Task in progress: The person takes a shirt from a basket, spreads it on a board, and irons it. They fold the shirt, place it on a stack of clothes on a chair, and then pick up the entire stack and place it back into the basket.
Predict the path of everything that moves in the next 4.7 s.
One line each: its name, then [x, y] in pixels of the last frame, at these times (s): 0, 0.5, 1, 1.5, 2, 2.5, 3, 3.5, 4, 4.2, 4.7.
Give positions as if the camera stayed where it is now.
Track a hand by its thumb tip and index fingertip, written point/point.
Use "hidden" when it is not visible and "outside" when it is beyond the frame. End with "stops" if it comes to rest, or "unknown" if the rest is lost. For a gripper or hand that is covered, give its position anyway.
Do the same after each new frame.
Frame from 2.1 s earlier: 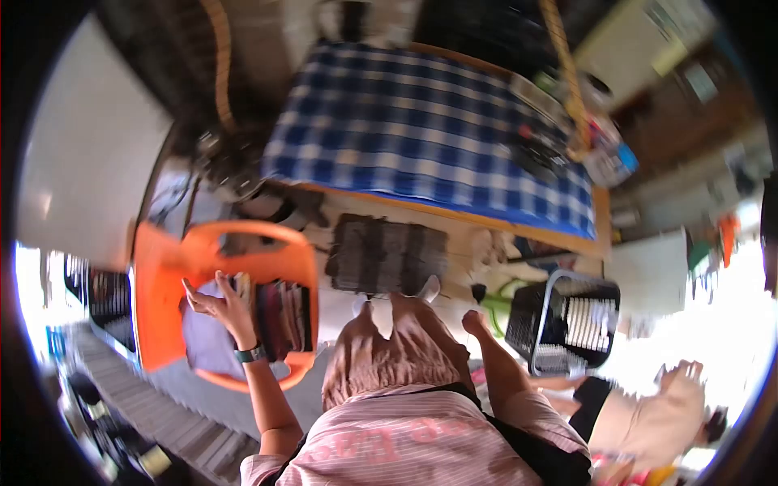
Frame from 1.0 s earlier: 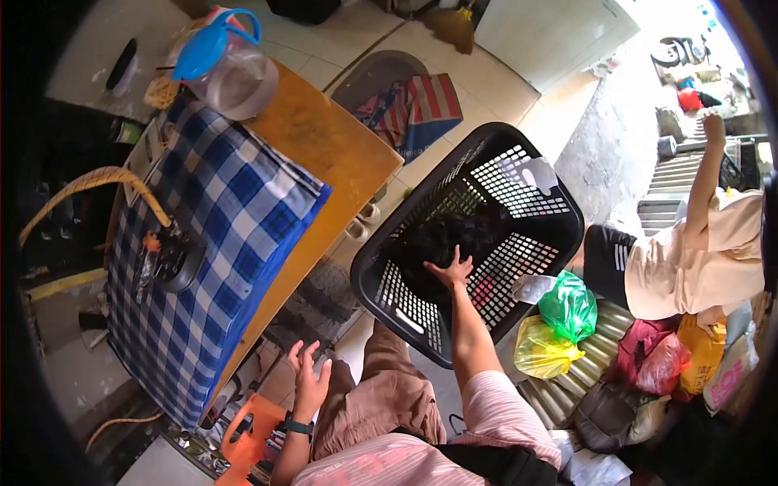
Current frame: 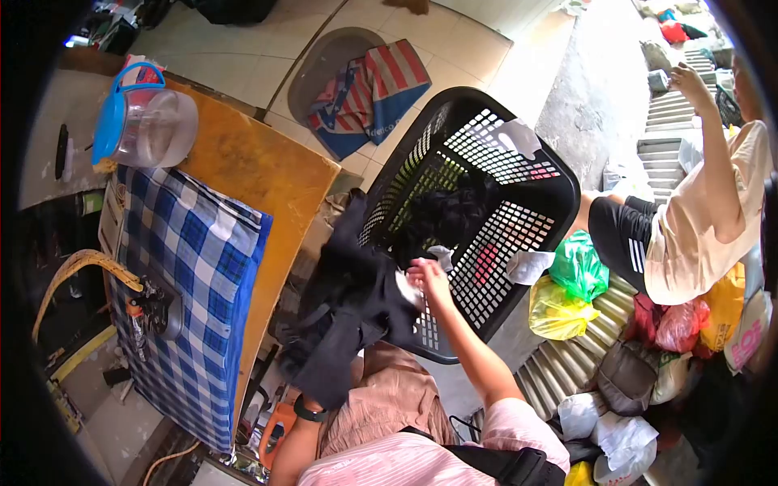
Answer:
black sleeveless top: [340, 318] [311, 336] [325, 326] [259, 394] [149, 358] [165, 434] [142, 461] [170, 421] [166, 421] [144, 448] [124, 473]
bundle of black garments with a pale bra cup: [444, 216] [429, 224] [443, 217] [406, 295] outside [154, 319] [165, 304] [145, 354] stops
left hand: [355, 360]/[331, 328] [343, 358]/[324, 332] [330, 349]/[318, 327] [274, 367]/[258, 344] [254, 438]/[211, 387] [131, 439]/[121, 416] [123, 475]/[112, 457] [180, 433]/[179, 430] [167, 424]/[161, 418] [139, 441]/[134, 439] [119, 466]/[114, 462]
right hand: [420, 256]/[414, 257] [399, 241]/[435, 247] [437, 228]/[478, 215] [429, 294]/[436, 273] outside/[288, 485] [137, 292]/[125, 275] [181, 316]/[144, 295] [143, 365]/[118, 358] [189, 395]/[195, 385] [118, 403]/[126, 403] unknown

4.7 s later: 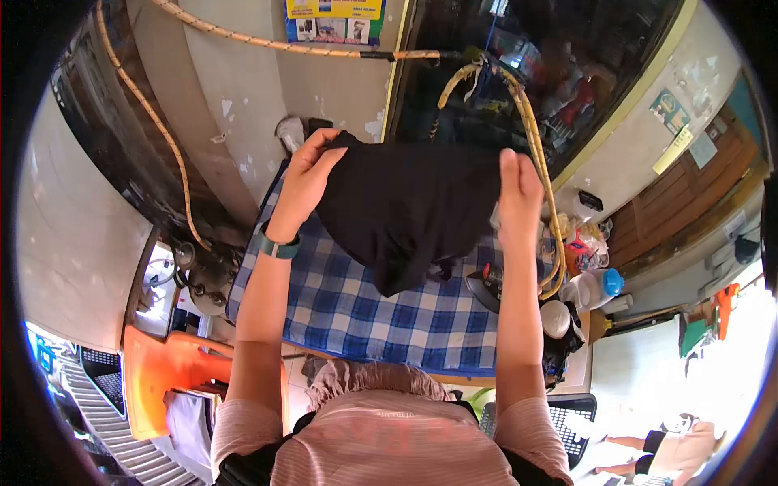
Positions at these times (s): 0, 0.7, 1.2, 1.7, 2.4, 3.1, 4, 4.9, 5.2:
black sleeveless top: [407, 207] [372, 273] [401, 261] [356, 276] [370, 295] [332, 258] [353, 283] [341, 209] [352, 281]
left hand: [341, 145]/[346, 134] [353, 302]/[345, 284] [347, 243]/[344, 231] [343, 317]/[336, 317] [350, 284]/[343, 271] [280, 291]/[291, 279] [302, 322]/[292, 310] [227, 223]/[221, 204] [285, 330]/[286, 323]
right hand: [506, 151]/[499, 163] [406, 268]/[408, 266] [499, 73]/[496, 75] [374, 327]/[378, 320] [461, 268]/[465, 233] [448, 265]/[444, 249] [455, 288]/[459, 285] [483, 195]/[483, 185] [448, 298]/[451, 296]

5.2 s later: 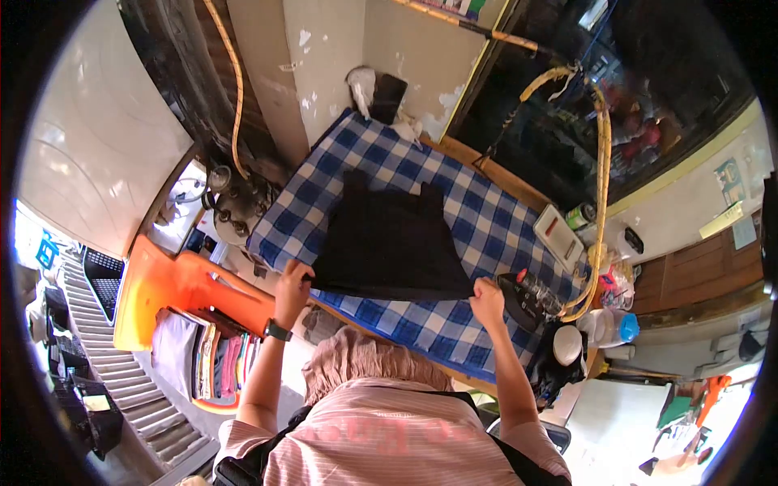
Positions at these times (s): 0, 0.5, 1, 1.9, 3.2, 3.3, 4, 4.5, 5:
black sleeveless top: [391, 247] [388, 253] [388, 263] [390, 272] [461, 213] [488, 209] [407, 234] [408, 235] [405, 249]
left hand: [305, 278]/[309, 271] [309, 299]/[309, 293] [354, 223]/[345, 217] [337, 207]/[347, 211] [409, 23]/[419, 27] [439, 6]/[449, 16] [305, 180]/[299, 177] [321, 283]/[311, 281] [295, 273]/[290, 265]
right hand: [477, 292]/[482, 290] [463, 311]/[462, 303] [424, 238]/[437, 240] [471, 240]/[456, 234] [641, 211]/[631, 195] [663, 228]/[661, 207] [346, 320]/[355, 310] [481, 275]/[479, 284] [474, 301]/[483, 305]

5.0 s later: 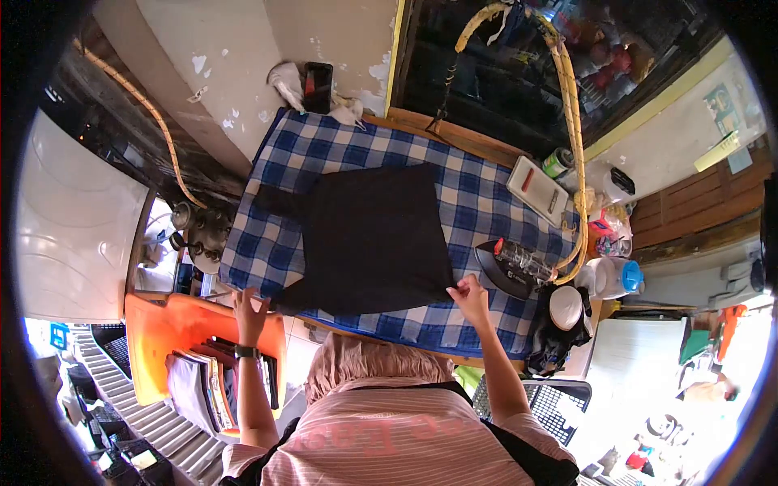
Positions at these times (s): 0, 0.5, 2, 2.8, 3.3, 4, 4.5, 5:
black sleeveless top: [371, 241] [369, 235] [369, 235] [364, 242] [358, 217] stops
steam iron with hose: [513, 266] [511, 261] [331, 284] [501, 255] [501, 255] [495, 254] [457, 236] [367, 238]
left hand: [266, 295]/[260, 289] [392, 307]/[386, 276] [252, 206]/[244, 200] [260, 307]/[265, 310] [256, 265]/[255, 260] [274, 247]/[263, 238] [255, 255]/[247, 251] [271, 245]/[256, 229]
right hand: [453, 282]/[464, 284] [509, 255]/[515, 239] [323, 283]/[340, 269] [448, 295]/[446, 288] [421, 210]/[437, 193] [492, 249]/[503, 217] [453, 227]/[459, 217] [363, 230]/[380, 221]

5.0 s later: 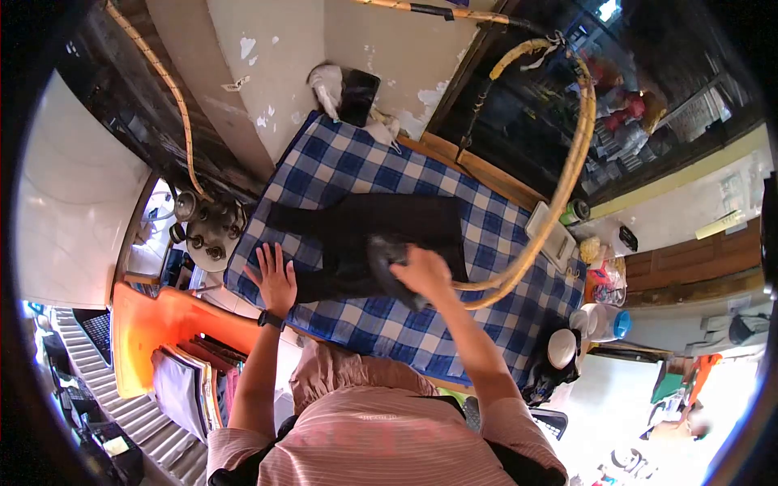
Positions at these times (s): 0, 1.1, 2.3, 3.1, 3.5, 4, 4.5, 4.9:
black sleeveless top: [377, 237] [378, 261] [309, 271] [387, 257] [356, 262] [312, 265] [391, 289] [391, 289]
steam iron with hose: [397, 270] [519, 260] [338, 266] [502, 277] stops
left hand: [289, 260]/[275, 241] [271, 249]/[272, 241] [283, 268]/[274, 246] [380, 289]/[370, 260] [336, 292]/[331, 258] [268, 260]/[267, 250] [346, 267]/[329, 275] [350, 256]/[341, 259]
right hand: [397, 264]/[412, 254] [467, 246]/[462, 236] [323, 251]/[353, 241] [445, 248]/[472, 243] [384, 247]/[402, 227] [344, 253]/[363, 249] [507, 276]/[525, 256] [503, 265]/[506, 264]

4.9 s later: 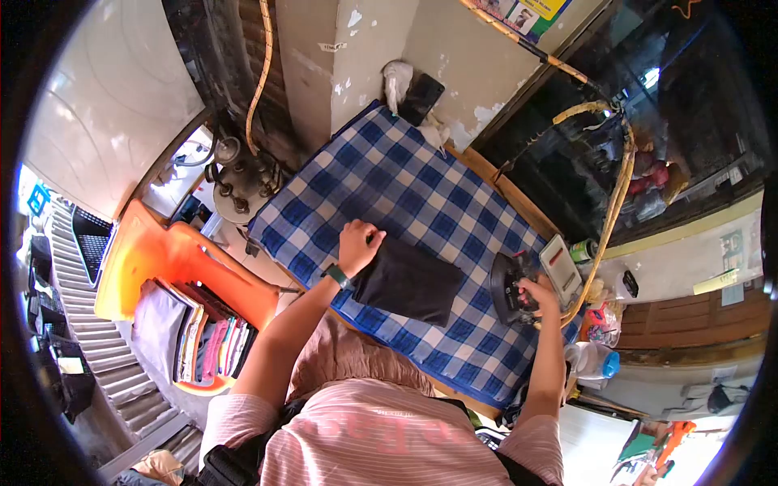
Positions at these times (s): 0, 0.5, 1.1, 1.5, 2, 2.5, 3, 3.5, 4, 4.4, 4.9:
black sleeveless top: [408, 282] [408, 282] [405, 278] [416, 255] [402, 294] [402, 294] [402, 294] [405, 292] [370, 320] [132, 323] [145, 335]
steam iron with hose: [515, 287] [389, 277] [502, 298] [502, 298] [496, 300] [461, 308] [431, 275] [498, 306] [482, 319] stops
left hand: [384, 231]/[374, 233] [378, 221]/[367, 227] [362, 240]/[361, 234] [397, 219]/[424, 231] [362, 284]/[356, 284] [370, 333]/[362, 332] [365, 336]/[361, 322] [378, 319]/[366, 313] [332, 335]/[339, 339] [131, 355]/[124, 329] [159, 358]/[141, 360]
right hand: [517, 277]/[519, 278] [396, 278]/[407, 262] [460, 283]/[469, 289] [439, 297]/[448, 282] [501, 301]/[517, 277] [467, 306]/[471, 295] [431, 264]/[440, 265] [481, 288]/[501, 287] [374, 318]/[394, 287] [131, 316]/[133, 306] [175, 329]/[173, 323]

